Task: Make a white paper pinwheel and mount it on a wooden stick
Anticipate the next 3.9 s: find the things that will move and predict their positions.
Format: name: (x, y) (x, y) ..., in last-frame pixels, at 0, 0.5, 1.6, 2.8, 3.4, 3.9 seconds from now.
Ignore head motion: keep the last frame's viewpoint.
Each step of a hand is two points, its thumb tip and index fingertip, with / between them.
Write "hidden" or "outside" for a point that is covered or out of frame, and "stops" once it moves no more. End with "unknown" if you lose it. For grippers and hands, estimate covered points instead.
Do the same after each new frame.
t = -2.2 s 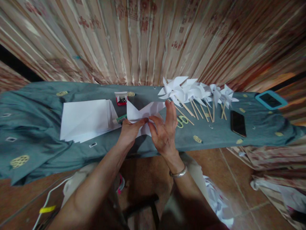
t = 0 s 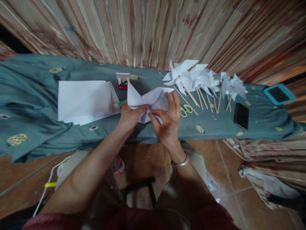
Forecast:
white paper pinwheel: (148, 105) (149, 104) (139, 96) (139, 97) (142, 99) (150, 100)
small metal thumbtack: hidden hidden hidden (161, 108) (164, 106) (153, 106)
left hand: (152, 106)/(147, 104) (152, 107)/(148, 105) (140, 97)/(133, 94) (140, 98)/(131, 95) (143, 100)/(137, 100) (151, 105)/(149, 105)
right hand: (152, 114)/(150, 115) (154, 111)/(152, 111) (171, 105)/(168, 102) (162, 112)/(158, 111) (168, 108)/(165, 107) (156, 109)/(152, 110)

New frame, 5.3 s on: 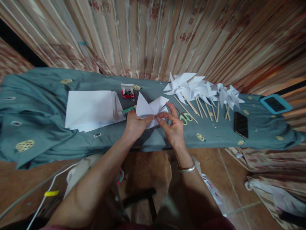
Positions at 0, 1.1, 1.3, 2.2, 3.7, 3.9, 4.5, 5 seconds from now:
right hand: (158, 118)/(156, 117) (156, 117)/(155, 117) (156, 118)/(155, 117) (155, 118)/(154, 117) (154, 117)/(165, 102) (153, 117)/(165, 102) stops

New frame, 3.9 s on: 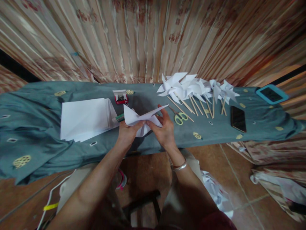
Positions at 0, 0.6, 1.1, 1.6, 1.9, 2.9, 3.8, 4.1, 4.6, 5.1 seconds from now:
white paper pinwheel: (144, 120) (144, 120) (144, 120) (144, 121) (145, 120) (145, 122) (145, 123) (145, 123) (144, 122) (166, 112)
left hand: (146, 121)/(141, 119) (146, 121)/(141, 118) (145, 121)/(141, 118) (146, 121)/(142, 119) (145, 122)/(141, 122) (146, 123)/(143, 118) (146, 123)/(141, 119) (147, 125)/(141, 122) (147, 123)/(141, 120) (134, 109)/(132, 106)
right hand: (147, 121)/(157, 105) (147, 121)/(156, 106) (147, 121)/(156, 107) (147, 121)/(153, 111) (147, 121)/(152, 114) (147, 121)/(152, 114) (146, 123)/(151, 115) (148, 125)/(151, 114) (145, 123)/(150, 111) (167, 114)/(172, 106)

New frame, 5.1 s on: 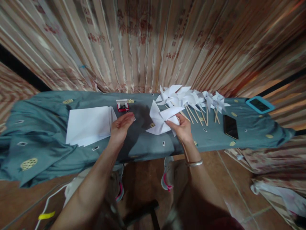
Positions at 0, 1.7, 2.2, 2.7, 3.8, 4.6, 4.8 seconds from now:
white paper pinwheel: (164, 119) (187, 160) (202, 145) (174, 143) (182, 154) (179, 155) (179, 156)
wooden stick: hidden (186, 115) (157, 137) hidden (179, 138) stops
left hand: (135, 117)/(133, 114) (177, 114)/(180, 117) (155, 133)/(156, 128) unknown
right hand: (164, 121)/(169, 115) (196, 158)/(177, 142) (202, 135)/(193, 127) (178, 144)/(175, 134) (195, 155)/(197, 141) (194, 153)/(189, 143) (193, 152)/(190, 143)

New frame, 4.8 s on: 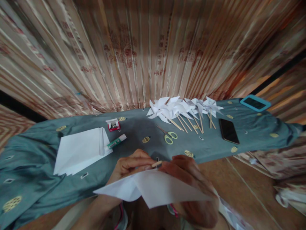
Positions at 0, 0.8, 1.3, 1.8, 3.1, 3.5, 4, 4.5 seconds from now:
white paper pinwheel: (151, 186) (150, 187) (148, 186) (147, 158) stops
left hand: (152, 166)/(157, 164) (151, 169)/(157, 166) (152, 173)/(158, 169) (148, 160)/(147, 165) (145, 161)/(144, 167) (143, 162)/(142, 169) (145, 160)/(141, 169) (144, 159)/(143, 169)
right hand: (169, 178)/(162, 169) (172, 179)/(162, 170) (168, 177)/(160, 168) (150, 155)/(152, 149) (145, 159)/(148, 155) stops

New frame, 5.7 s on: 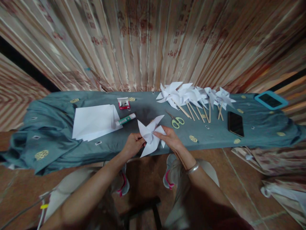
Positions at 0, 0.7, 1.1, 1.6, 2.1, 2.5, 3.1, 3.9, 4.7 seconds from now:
white paper pinwheel: (152, 134) (153, 131) (154, 129) (154, 134) (157, 144) (159, 143) (160, 130) (157, 130) (158, 131)
wooden stick: hidden hidden hidden (153, 126) (156, 133) (152, 128) (149, 129) (146, 134) hidden
left hand: (147, 139)/(145, 145) (150, 135)/(150, 137) (151, 131)/(151, 134) (154, 132)/(152, 132) (153, 137)/(155, 134) (153, 133)/(154, 132) (157, 132)/(159, 128) (162, 134)/(158, 130) (157, 133)/(156, 132)
right hand: (153, 133)/(153, 133) (154, 130)/(154, 128) (156, 128)/(157, 128) (163, 133)/(159, 133) (169, 144)/(164, 135) (172, 143)/(164, 134) (162, 127)/(160, 126) (161, 128)/(161, 124) (164, 130)/(160, 129)

